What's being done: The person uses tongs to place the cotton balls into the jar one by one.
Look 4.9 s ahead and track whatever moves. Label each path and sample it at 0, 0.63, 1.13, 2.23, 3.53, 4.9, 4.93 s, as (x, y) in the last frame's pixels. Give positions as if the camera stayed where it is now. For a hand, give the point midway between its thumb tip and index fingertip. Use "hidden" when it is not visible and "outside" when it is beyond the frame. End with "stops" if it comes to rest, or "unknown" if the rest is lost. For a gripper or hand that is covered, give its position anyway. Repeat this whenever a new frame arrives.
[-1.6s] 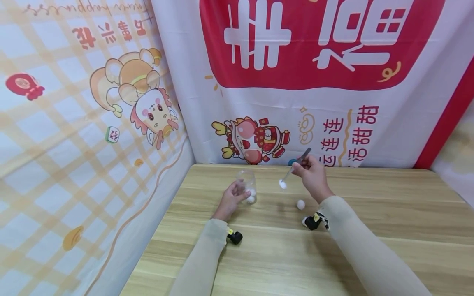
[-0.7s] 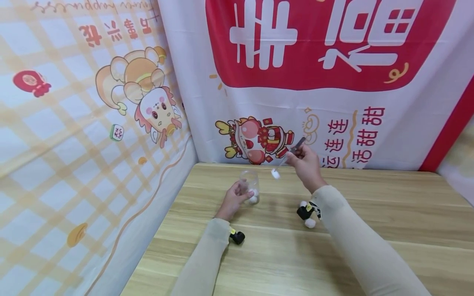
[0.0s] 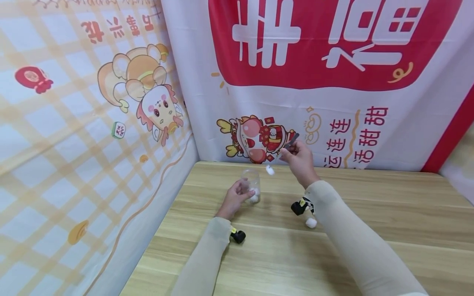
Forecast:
metal tweezers: (284, 150) (279, 150) (270, 152) (272, 158) (288, 164) (309, 179) (309, 179)
white cotton ball: (270, 170) (265, 171) (256, 172) (254, 177) (246, 193) hidden hidden
right hand: (279, 148) (273, 148) (264, 149) (266, 156) (284, 161) (304, 174) (305, 175)

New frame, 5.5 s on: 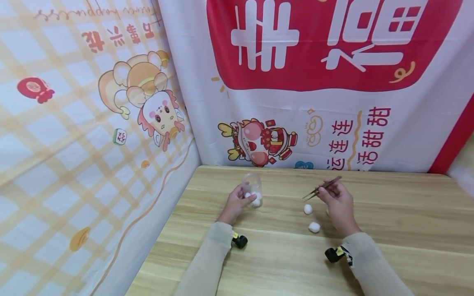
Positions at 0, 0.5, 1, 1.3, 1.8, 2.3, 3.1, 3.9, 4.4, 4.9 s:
metal tweezers: (322, 187) (325, 189) (327, 191) (326, 191) (326, 193) (325, 194) (325, 197) (328, 194) (327, 187) (327, 181)
white cotton ball: (307, 209) (307, 209) (307, 209) (307, 209) (307, 209) (307, 209) (309, 212) (309, 208) (307, 201) (308, 194)
right hand: (317, 184) (320, 185) (321, 186) (321, 187) (320, 189) (319, 190) (320, 194) (324, 190) (324, 183) (323, 176)

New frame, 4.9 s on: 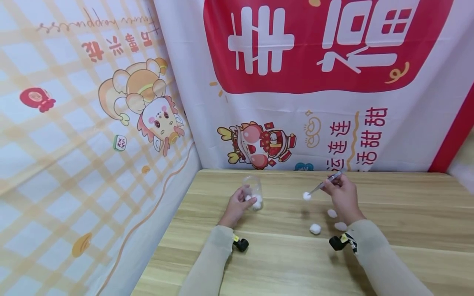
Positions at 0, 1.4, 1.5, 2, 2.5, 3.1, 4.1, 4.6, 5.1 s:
metal tweezers: (326, 182) (318, 166) (317, 166) (309, 162) (300, 160) (292, 160) (275, 161) (273, 163) (272, 164)
white cotton ball: (307, 196) (297, 183) (296, 182) (288, 179) (280, 177) (273, 178) (259, 180) (256, 181) (254, 182)
right hand: (322, 176) (312, 164) (311, 163) (303, 160) (294, 158) (287, 158) (270, 160) (266, 162) (265, 163)

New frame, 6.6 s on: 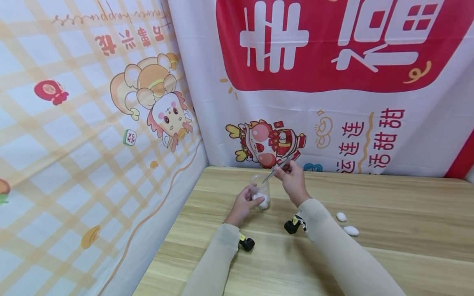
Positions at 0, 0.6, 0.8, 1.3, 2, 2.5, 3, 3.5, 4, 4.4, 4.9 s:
metal tweezers: (277, 169) (287, 168) (291, 173) (303, 184) (315, 191) (325, 193) (333, 196) (342, 199) (344, 207) (341, 210) (339, 213)
right hand: (273, 165) (282, 164) (288, 169) (299, 179) (311, 186) (320, 189) (330, 191) (336, 195) (338, 201) (336, 205) (333, 208)

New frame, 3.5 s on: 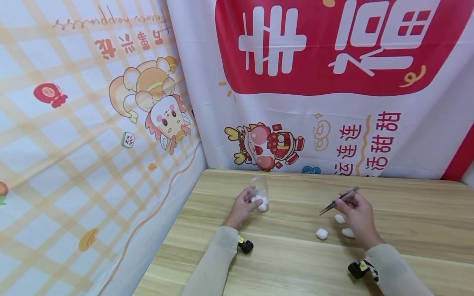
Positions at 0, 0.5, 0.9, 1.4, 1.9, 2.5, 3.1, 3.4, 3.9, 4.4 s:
metal tweezers: (339, 201) (341, 208) (339, 212) (337, 214) (337, 215) (337, 215) (339, 211) (339, 210) stops
right hand: (333, 196) (336, 202) (334, 206) (331, 209) (330, 211) (330, 211) (332, 207) (333, 206) (333, 202) (332, 202)

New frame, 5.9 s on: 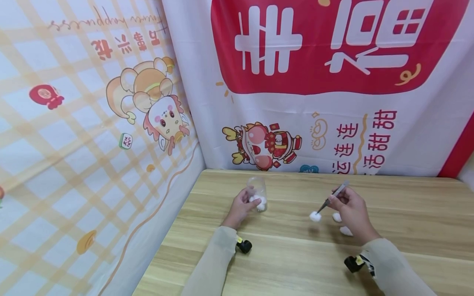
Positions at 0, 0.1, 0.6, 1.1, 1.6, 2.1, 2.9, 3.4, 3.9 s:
metal tweezers: (333, 197) (333, 197) (333, 195) (333, 195) (325, 188) (315, 176) (292, 164) (287, 161) (279, 163)
white cotton ball: (315, 216) (316, 216) (316, 213) (316, 214) (307, 208) (296, 196) (275, 183) (269, 180) (262, 182)
right hand: (327, 192) (327, 192) (327, 190) (328, 190) (319, 184) (309, 174) (288, 160) (281, 158) (274, 160)

